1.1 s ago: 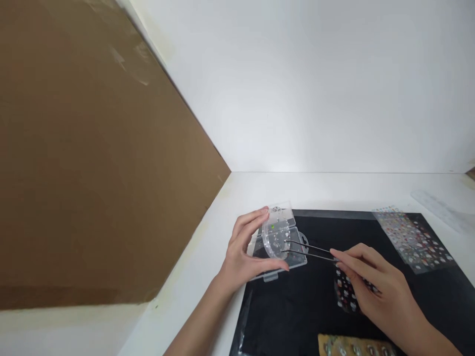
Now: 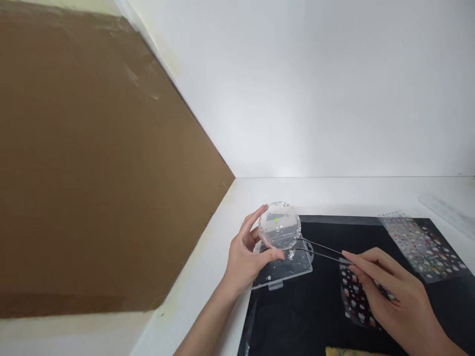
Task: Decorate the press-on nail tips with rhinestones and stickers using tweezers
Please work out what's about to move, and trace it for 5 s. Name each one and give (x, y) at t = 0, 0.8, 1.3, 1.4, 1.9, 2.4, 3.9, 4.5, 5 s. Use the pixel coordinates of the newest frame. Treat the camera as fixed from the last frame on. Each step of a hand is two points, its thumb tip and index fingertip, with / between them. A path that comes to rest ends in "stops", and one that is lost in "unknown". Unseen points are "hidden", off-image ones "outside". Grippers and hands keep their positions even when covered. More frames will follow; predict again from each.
round clear rhinestone dish: (280, 226) (286, 234) (279, 228) (279, 227) (277, 227) stops
metal tweezers: (339, 257) (337, 255) (338, 259) (339, 258) (343, 268) (341, 267) (343, 270) (345, 263) (338, 269)
left hand: (288, 254)/(266, 206) (289, 255)/(282, 226) (282, 245)/(278, 221) (282, 245)/(278, 220) (287, 250)/(278, 219) (286, 250)/(277, 217) (287, 251)/(277, 216) stops
right hand: (356, 266)/(337, 250) (353, 265)/(335, 249) (356, 263)/(335, 252) (359, 261)/(338, 253) (367, 271)/(343, 264) (364, 269)/(340, 262) (374, 272)/(344, 267) (356, 263)/(344, 258) (351, 273)/(338, 266)

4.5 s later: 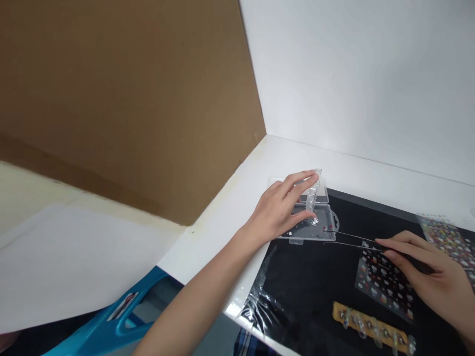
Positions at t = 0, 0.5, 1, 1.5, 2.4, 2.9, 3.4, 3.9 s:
round clear rhinestone dish: (312, 192) (312, 193) (312, 194) (312, 193) (295, 172) stops
metal tweezers: (371, 245) (361, 248) (363, 248) (359, 248) (383, 229) (375, 229) (377, 222) (373, 206)
left hand: (319, 215)/(321, 179) (321, 218)/(322, 178) (320, 217)/(321, 179) (321, 218)/(320, 179) (310, 193)/(293, 155) (311, 194)/(296, 155) (312, 196)/(298, 159) (307, 194)/(296, 157)
right hand: (384, 250)/(372, 242) (375, 256)/(362, 246) (377, 253)/(365, 246) (375, 253)/(362, 245) (413, 251)/(393, 240) (402, 244)/(380, 235) (397, 225)/(391, 227) (382, 203)/(378, 201)

